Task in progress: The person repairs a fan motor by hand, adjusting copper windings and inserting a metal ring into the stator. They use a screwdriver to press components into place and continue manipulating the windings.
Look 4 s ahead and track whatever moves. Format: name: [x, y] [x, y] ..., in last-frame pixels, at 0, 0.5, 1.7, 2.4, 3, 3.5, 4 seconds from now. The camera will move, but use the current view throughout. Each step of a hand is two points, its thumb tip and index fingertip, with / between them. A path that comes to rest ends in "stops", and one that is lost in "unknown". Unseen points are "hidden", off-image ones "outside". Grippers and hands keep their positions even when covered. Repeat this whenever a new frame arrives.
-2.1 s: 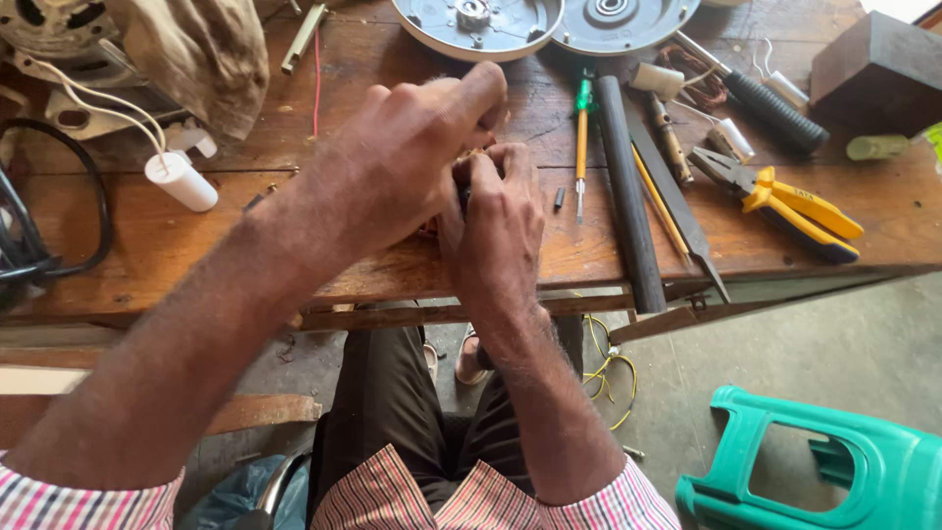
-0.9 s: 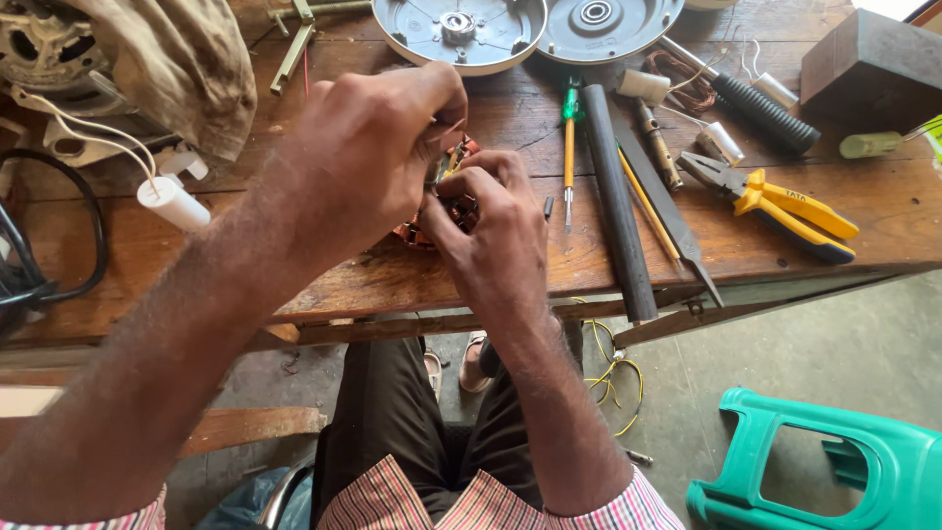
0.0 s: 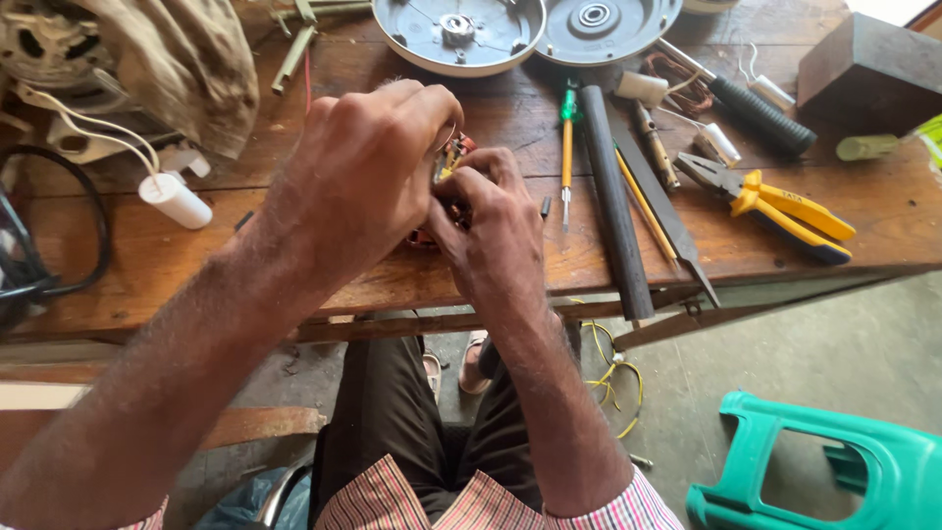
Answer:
copper-wound fan stator with shaft: [439, 191] [427, 197] [418, 193] [430, 194] [432, 190] [416, 179] [441, 184]
left hand: [438, 132]/[445, 122] [435, 127]/[444, 131] [435, 128]/[424, 109] [442, 125]/[430, 111] [439, 113]/[435, 103] [425, 247]/[428, 222] [494, 129]/[482, 98]
right hand: [424, 202]/[440, 191] [424, 202]/[437, 192] [423, 198]/[438, 195] [440, 207]/[449, 203] [449, 198]/[455, 184] [465, 185]/[470, 143] [521, 131]/[499, 150]

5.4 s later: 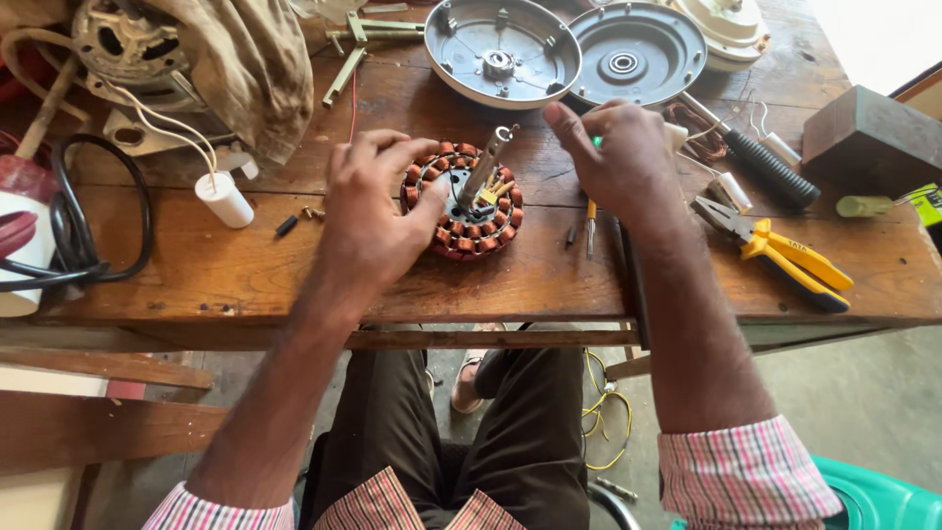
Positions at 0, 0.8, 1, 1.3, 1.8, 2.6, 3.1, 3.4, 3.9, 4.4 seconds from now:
left hand: [441, 183]/[431, 146] [466, 213]/[466, 214] [454, 208]/[446, 204] [464, 219]/[450, 211] [454, 227]/[441, 210] [454, 214]/[456, 166] [467, 220]/[463, 176] [470, 221]/[464, 186] stops
right hand: [552, 125]/[584, 165] [487, 230]/[488, 193] [469, 243]/[473, 210] [472, 240]/[475, 218] [497, 227]/[496, 208] [500, 211]/[511, 199] [507, 241]/[523, 235] [484, 237]/[502, 241] [484, 244]/[496, 232] [527, 210]/[551, 190]

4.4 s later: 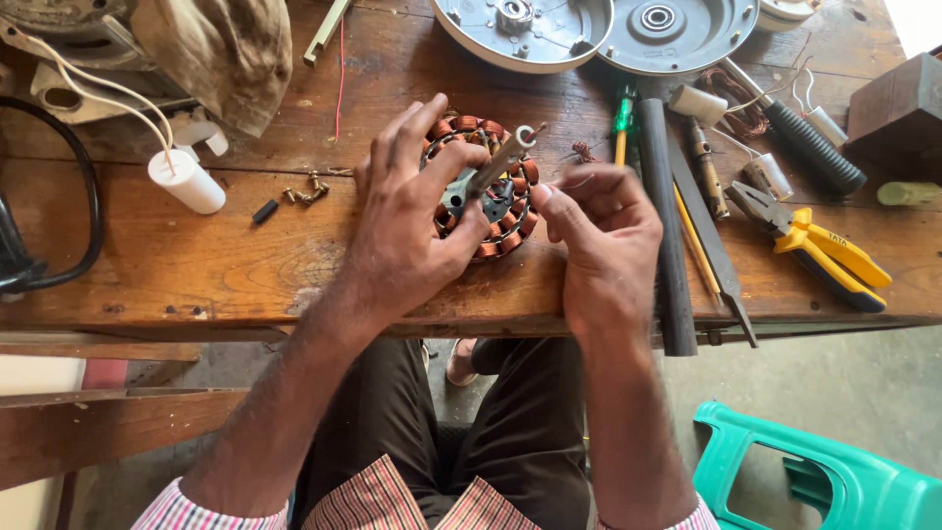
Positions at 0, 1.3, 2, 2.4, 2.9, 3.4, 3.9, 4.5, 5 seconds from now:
copper-wound fan stator with shaft: [475, 185] [477, 186] [474, 182] [472, 180] [472, 180] [465, 190] [443, 187] [448, 189] [451, 192]
left hand: [473, 210]/[477, 162] [478, 184]/[459, 151] [490, 214]/[486, 186] [491, 217]/[490, 189] [492, 217]/[484, 197] [464, 141]/[461, 149] [442, 129]/[426, 158] [447, 134]/[433, 161] [456, 136]/[451, 155]
right hand: [542, 193]/[568, 170] [556, 155]/[554, 144] [521, 225]/[515, 204] [515, 224]/[510, 211] [508, 205]/[505, 186] [492, 226]/[491, 199] [463, 214]/[476, 223] [478, 209]/[488, 231] [471, 223]/[487, 219]

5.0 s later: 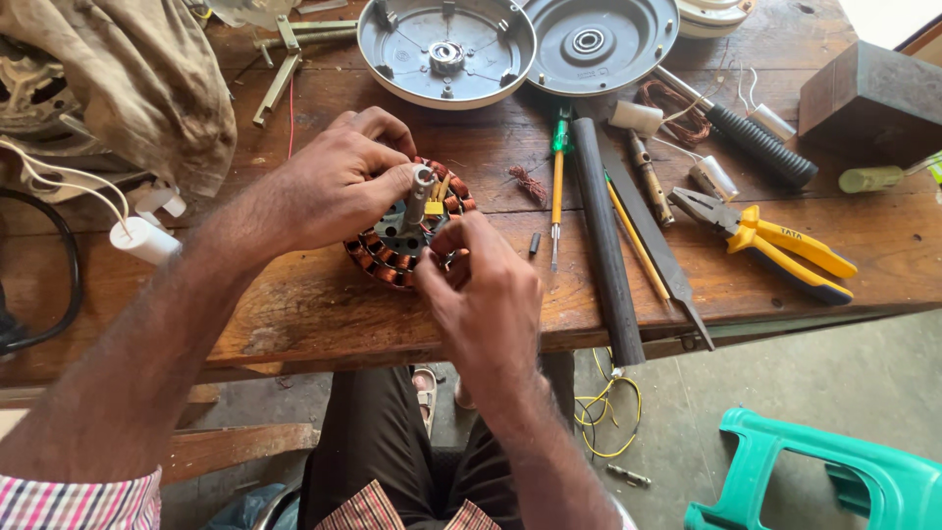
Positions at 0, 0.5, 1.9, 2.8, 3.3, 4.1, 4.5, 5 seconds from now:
left hand: [409, 172]/[414, 188] [414, 172]/[409, 191] [428, 210]/[441, 193] [421, 197]/[422, 187] [422, 200]/[419, 190] [429, 216]/[410, 203] [432, 226]/[422, 213] [430, 236]/[418, 218]
right hand: [428, 252]/[443, 246] [423, 245]/[435, 270] [427, 247]/[441, 256] [420, 245]/[437, 257] [423, 244]/[434, 255] [415, 267]/[420, 251] [408, 271]/[415, 259] [417, 271]/[433, 254]

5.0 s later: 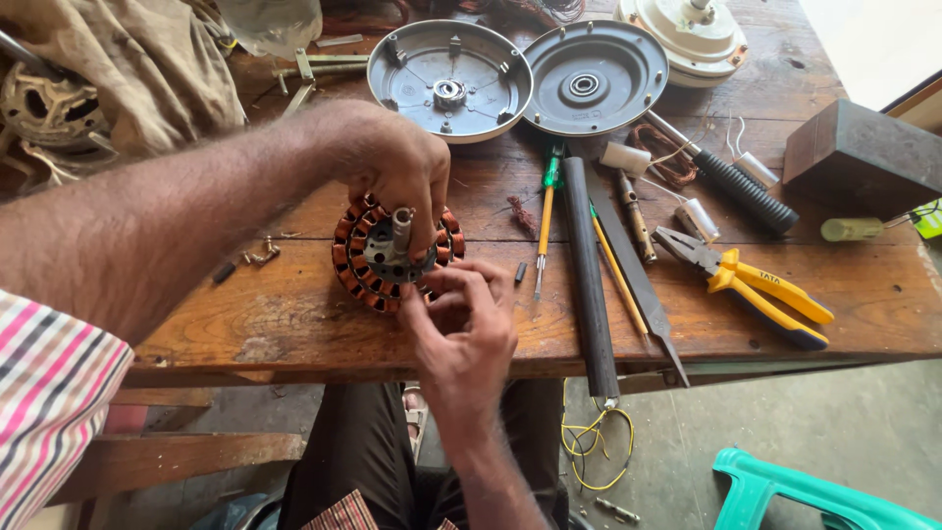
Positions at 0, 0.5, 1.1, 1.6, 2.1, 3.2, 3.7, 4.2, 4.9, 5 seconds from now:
copper-wound fan stator with shaft: [397, 250] [405, 249] [413, 247] stops
left hand: [424, 258]/[414, 241] [436, 223]/[409, 223] [435, 192]/[421, 197] [430, 187]/[426, 184] [423, 196]/[423, 188] [430, 269]/[411, 201] [437, 282]/[431, 246] [441, 282]/[412, 235] stops
right hand: [407, 291]/[424, 276] [419, 274]/[433, 262] [430, 257]/[444, 242] [425, 247]/[448, 223] [448, 210]/[451, 200] [455, 248]/[446, 239] [448, 246]/[444, 236] [453, 242]/[464, 216] [444, 243]/[463, 211] [443, 248]/[462, 215]

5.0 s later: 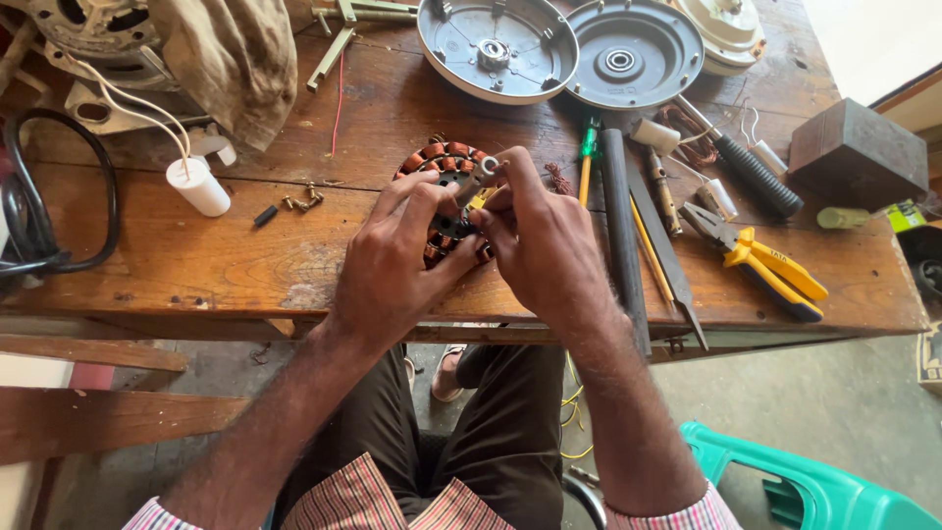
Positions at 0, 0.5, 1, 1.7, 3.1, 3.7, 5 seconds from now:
copper-wound fan stator with shaft: [453, 205] [482, 180] hidden hidden hidden hidden hidden
left hand: [479, 240]/[451, 198] [512, 218]/[487, 166] [399, 203]/[380, 156] [305, 486]/[252, 451] outside outside [386, 294]/[383, 294]
right hand: [477, 209]/[502, 177] [482, 195]/[499, 170] [351, 94]/[351, 64] [276, 83]/[261, 62] [304, 67]/[257, 57] [326, 32]/[262, 40] unknown

